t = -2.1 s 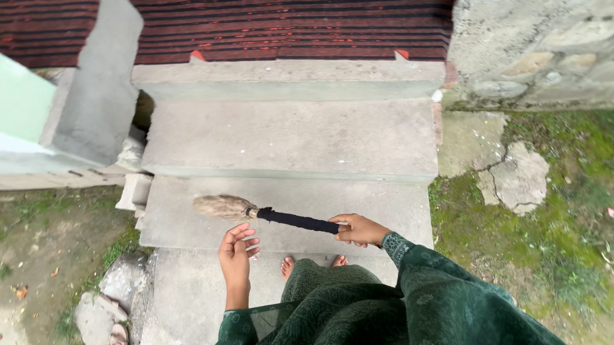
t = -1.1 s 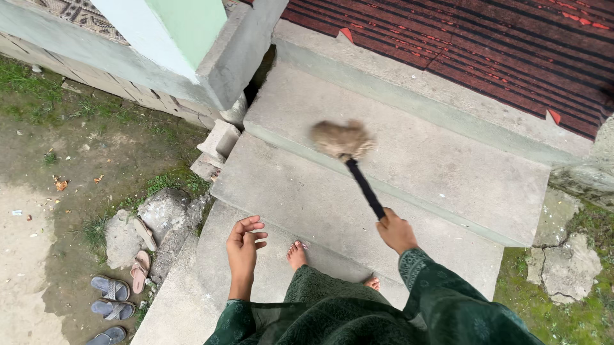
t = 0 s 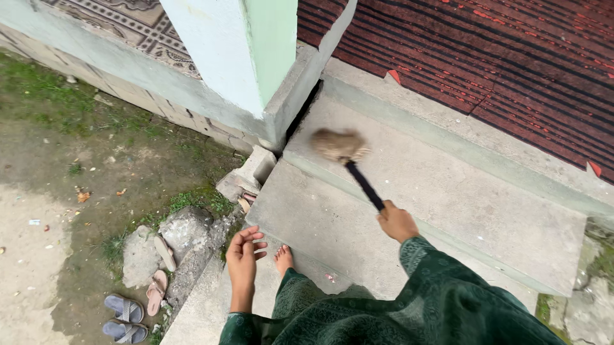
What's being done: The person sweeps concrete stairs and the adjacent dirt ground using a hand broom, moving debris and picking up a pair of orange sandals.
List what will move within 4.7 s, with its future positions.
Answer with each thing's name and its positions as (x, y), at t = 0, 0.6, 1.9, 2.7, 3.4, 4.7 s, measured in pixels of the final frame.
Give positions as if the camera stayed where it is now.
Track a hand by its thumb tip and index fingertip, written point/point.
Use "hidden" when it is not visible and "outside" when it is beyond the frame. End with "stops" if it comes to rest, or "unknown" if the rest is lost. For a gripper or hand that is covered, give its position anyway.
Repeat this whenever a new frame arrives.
straw hand broom with black handle: (352, 170) (341, 107) (323, 146) (308, 171) (252, 191) (301, 236)
left hand: (249, 241)/(256, 229) (221, 224)/(229, 214) (220, 215)/(227, 205) (228, 212)/(237, 202) (219, 229)/(225, 215) (195, 282)/(204, 269)
right hand: (380, 216)/(385, 209) (382, 149)/(380, 133) (374, 178)/(364, 164) (368, 210)/(364, 192) (302, 219)/(300, 205) (309, 263)/(308, 268)

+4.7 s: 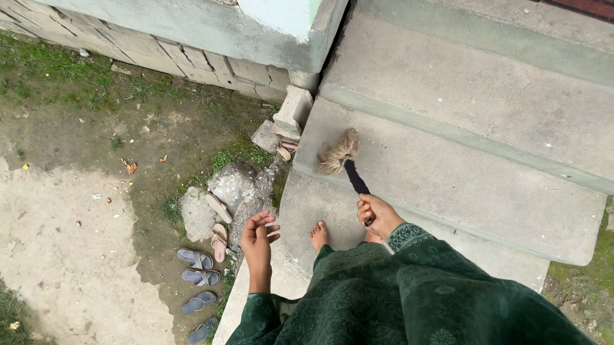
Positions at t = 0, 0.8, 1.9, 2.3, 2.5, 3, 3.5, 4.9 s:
straw hand broom with black handle: (351, 171) (332, 152) (342, 138) (341, 139) (357, 143) (356, 159) (326, 162) (399, 176)
left hand: (261, 226)/(267, 213) (246, 229)/(252, 215) (229, 245)/(235, 230) (236, 234)/(241, 219) (236, 235)/(241, 219) (245, 225)/(251, 209) (249, 227)/(257, 212) (256, 224)/(265, 210)
right hand: (363, 195)/(364, 201) (333, 184)/(334, 185) (335, 154)/(336, 159) (351, 157)/(347, 161) (350, 162)/(352, 167) (376, 183)/(377, 188) (352, 196)/(355, 201) (398, 214)/(395, 216)

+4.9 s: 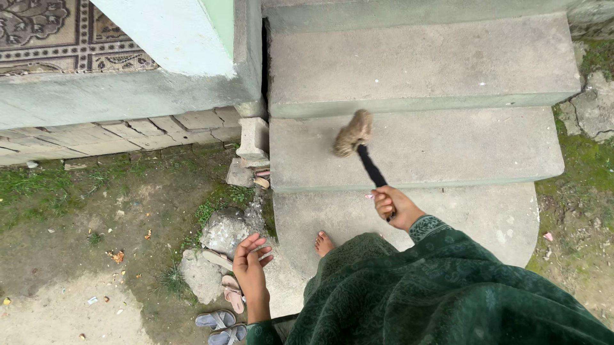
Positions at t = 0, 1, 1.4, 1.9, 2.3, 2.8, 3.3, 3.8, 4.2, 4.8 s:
straw hand broom with black handle: (365, 155) (337, 155) (379, 162) (333, 173) (398, 170) (370, 183) (460, 170) (417, 177) (480, 165) (369, 167)
left hand: (253, 252)/(256, 235) (254, 240)/(260, 222) (250, 247)/(255, 230) (265, 229)/(272, 212) (266, 235)/(273, 219) (293, 224)/(299, 208) (334, 234)/(339, 217) (337, 247)/(341, 227) (338, 252)/(343, 233) (303, 232)/(308, 215)
right hand: (377, 189)/(376, 192) (356, 190)/(354, 194) (388, 189)/(383, 193) (366, 202)/(362, 209) (413, 199)/(406, 203) (403, 215)/(398, 221) (458, 196)/(461, 201) (439, 204)/(436, 209) (470, 192)/(476, 198) (400, 193)/(398, 200)

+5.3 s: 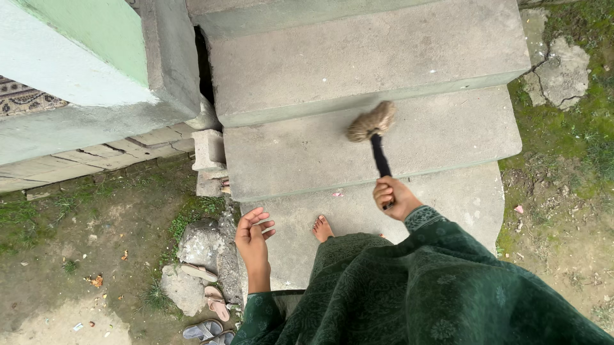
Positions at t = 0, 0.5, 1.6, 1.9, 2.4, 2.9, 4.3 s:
straw hand broom with black handle: (376, 145) (322, 147) (399, 137) (365, 150) (435, 152) (391, 169) (404, 142)
left hand: (256, 228)/(261, 211) (236, 249)/(240, 230) (244, 224)/(250, 208) (254, 207)/(263, 193) (281, 205)/(290, 191) (317, 205)/(326, 191) (324, 211)/(332, 196)
right hand: (378, 180)/(378, 182) (341, 172)/(338, 177) (398, 172)/(399, 177) (398, 195)/(396, 200) (434, 189)/(433, 194) (423, 197)/(418, 202) (423, 182)/(427, 188)

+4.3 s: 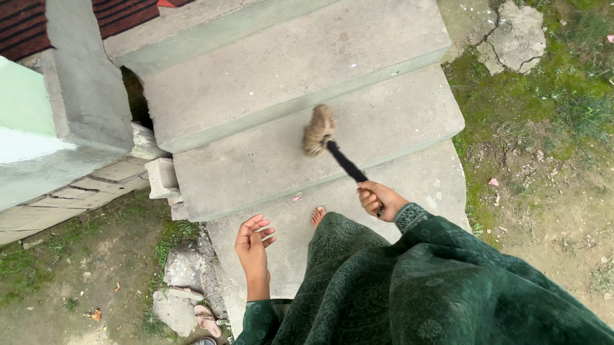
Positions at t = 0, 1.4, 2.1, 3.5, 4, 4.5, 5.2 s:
straw hand broom with black handle: (335, 149) (371, 133) (391, 144) (420, 141) (461, 110) (355, 128) (396, 129)
left hand: (255, 234)/(261, 217) (231, 214)/(238, 199) (239, 199)/(249, 185) (322, 196)/(330, 181) (322, 209)/(327, 193) (311, 243)/(311, 224) (312, 207)/(317, 192)
right hand: (360, 185)/(364, 190) (379, 164)/(375, 170) (401, 180)/(397, 184) (453, 173)/(451, 179) (442, 152)/(448, 155) (379, 151)/(381, 157) (427, 166)/(427, 171)

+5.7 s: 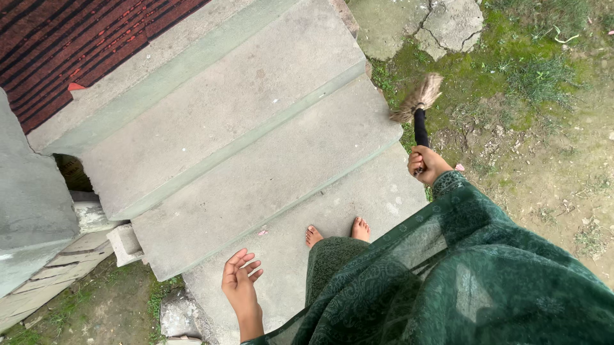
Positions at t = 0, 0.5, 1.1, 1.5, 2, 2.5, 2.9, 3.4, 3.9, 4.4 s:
straw hand broom with black handle: (419, 119) (321, 155) (424, 91) (399, 135) (393, 118) (270, 246) (332, 150) (295, 186) (250, 217) (263, 204)
left hand: (241, 270)/(245, 251) (251, 248)/(255, 229) (248, 263)/(250, 245) (254, 246)/(260, 228) (249, 272)/(251, 252) (237, 312)/(234, 292) (228, 344)/(223, 325) outside outside/(222, 340) outside
right hand: (412, 148)/(416, 151) (360, 175)/(358, 181) (407, 130)/(411, 131) (430, 163)/(425, 168) (402, 155)/(409, 143) (323, 237)/(312, 223) (373, 184)/(375, 170) (331, 208)/(332, 199) (310, 221)/(306, 206) (304, 219)/(307, 206)

